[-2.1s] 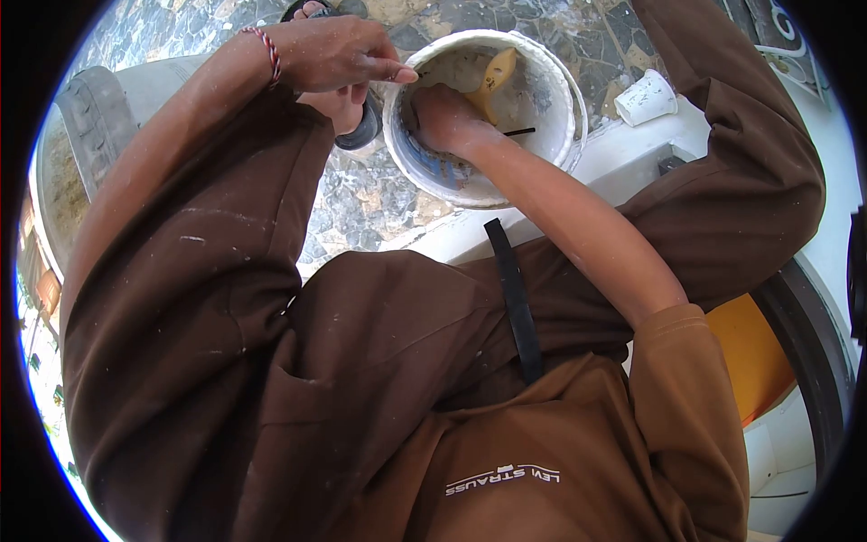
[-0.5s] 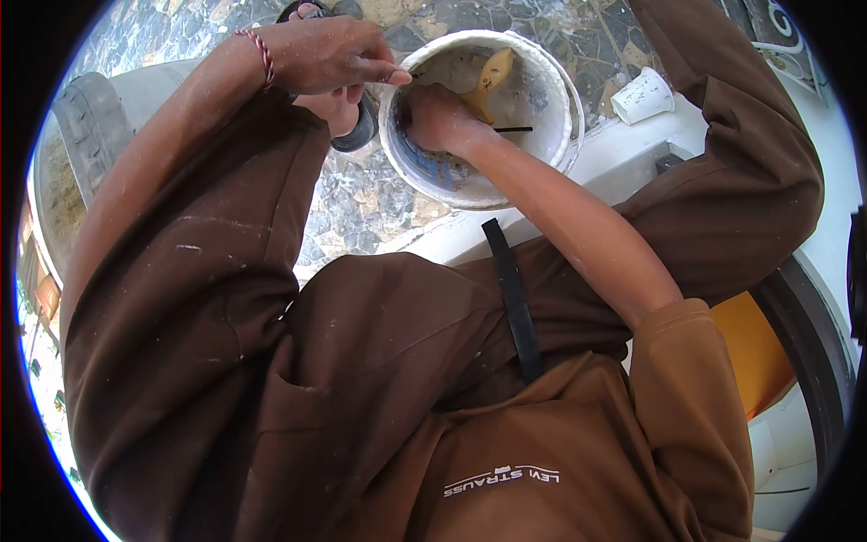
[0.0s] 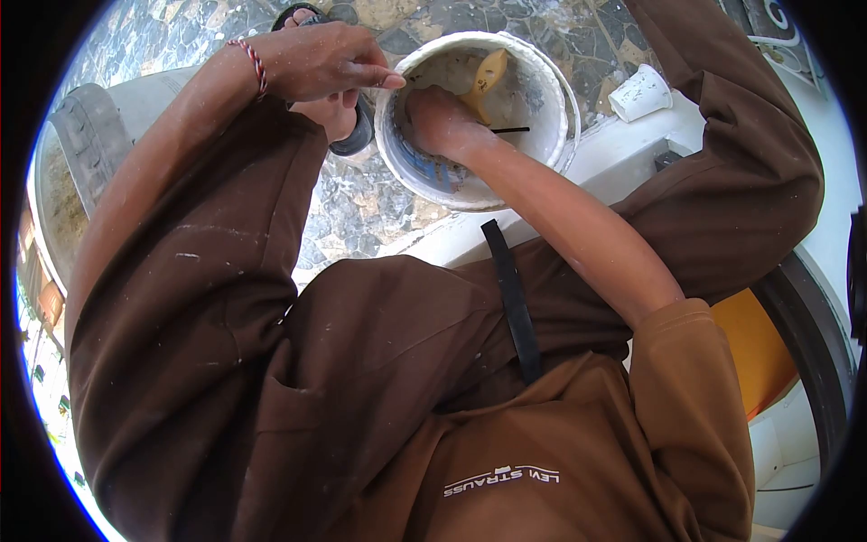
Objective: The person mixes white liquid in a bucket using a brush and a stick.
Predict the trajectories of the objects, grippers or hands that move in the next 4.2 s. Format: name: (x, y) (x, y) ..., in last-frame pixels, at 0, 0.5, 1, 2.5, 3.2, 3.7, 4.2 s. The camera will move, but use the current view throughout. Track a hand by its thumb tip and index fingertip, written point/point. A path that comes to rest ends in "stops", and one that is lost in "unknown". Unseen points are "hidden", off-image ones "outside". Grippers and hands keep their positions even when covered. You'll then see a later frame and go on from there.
white plastic paint bucket: (473, 122) (469, 123) (468, 122) (444, 95) stops
thin black stick: (497, 130) (433, 147) (437, 147) (426, 134) (429, 133) (419, 137) (418, 143)
left hand: (399, 84)/(365, 82) (373, 68)/(349, 53) (410, 62)/(372, 60) (376, 12)/(365, 5) (375, 20)/(357, 11) (379, 23)/(359, 17) (389, 38)/(365, 40)
right hand: (405, 120)/(414, 118) (447, 140)/(442, 133) (461, 141)/(458, 141) (430, 121)/(424, 123) (440, 111)/(435, 111) (428, 129)/(427, 121) (419, 139)/(420, 133)

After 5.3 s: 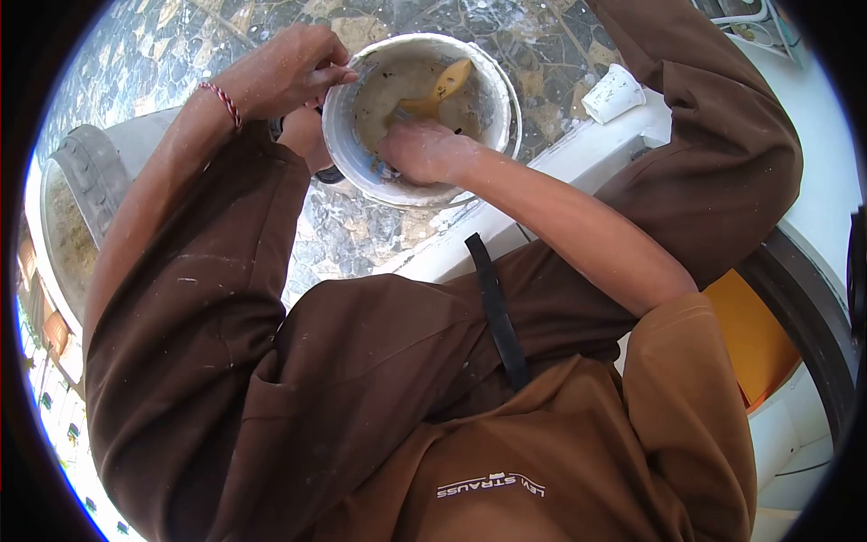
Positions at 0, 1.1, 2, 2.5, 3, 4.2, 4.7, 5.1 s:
thin black stick: (457, 131) (453, 126) (454, 121) (439, 113) (448, 120) (439, 109) (438, 112) (447, 112)

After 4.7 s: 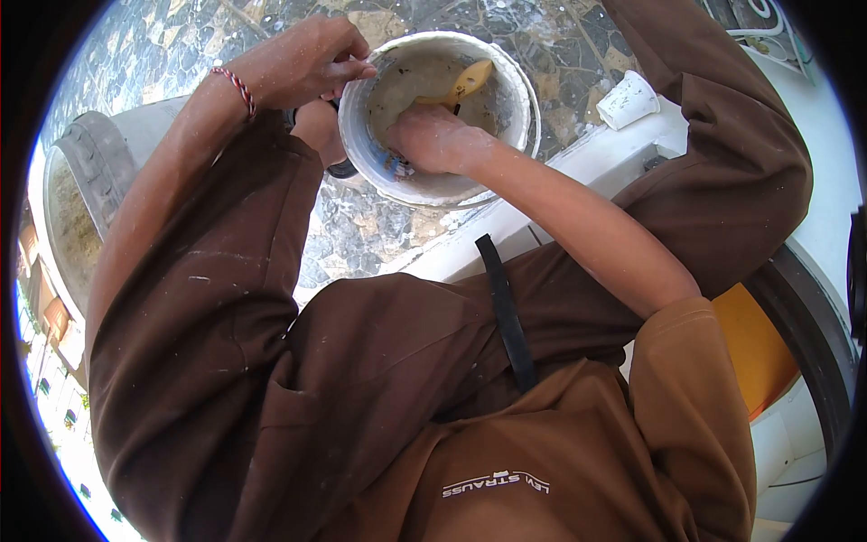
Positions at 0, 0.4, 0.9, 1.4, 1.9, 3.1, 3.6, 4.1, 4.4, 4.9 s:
thin black stick: (455, 111) (464, 111) (454, 112) (454, 114) (464, 115) (452, 116) (406, 157) (473, 124) stops
right hand: (406, 153)/(403, 144) (419, 155)/(414, 150) (409, 154)/(403, 148) (407, 157)/(404, 148) (415, 153)/(408, 152) (402, 162)/(400, 150) (416, 154)/(413, 151) (417, 163)/(415, 160) (412, 160)/(409, 158) (414, 154)/(408, 155)

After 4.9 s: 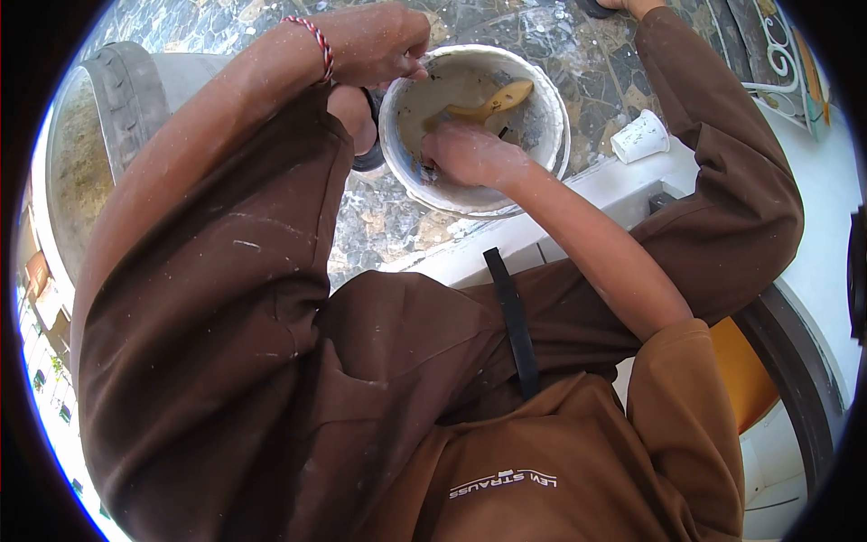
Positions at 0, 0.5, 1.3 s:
thin black stick: (501, 134) (490, 128) (481, 135)

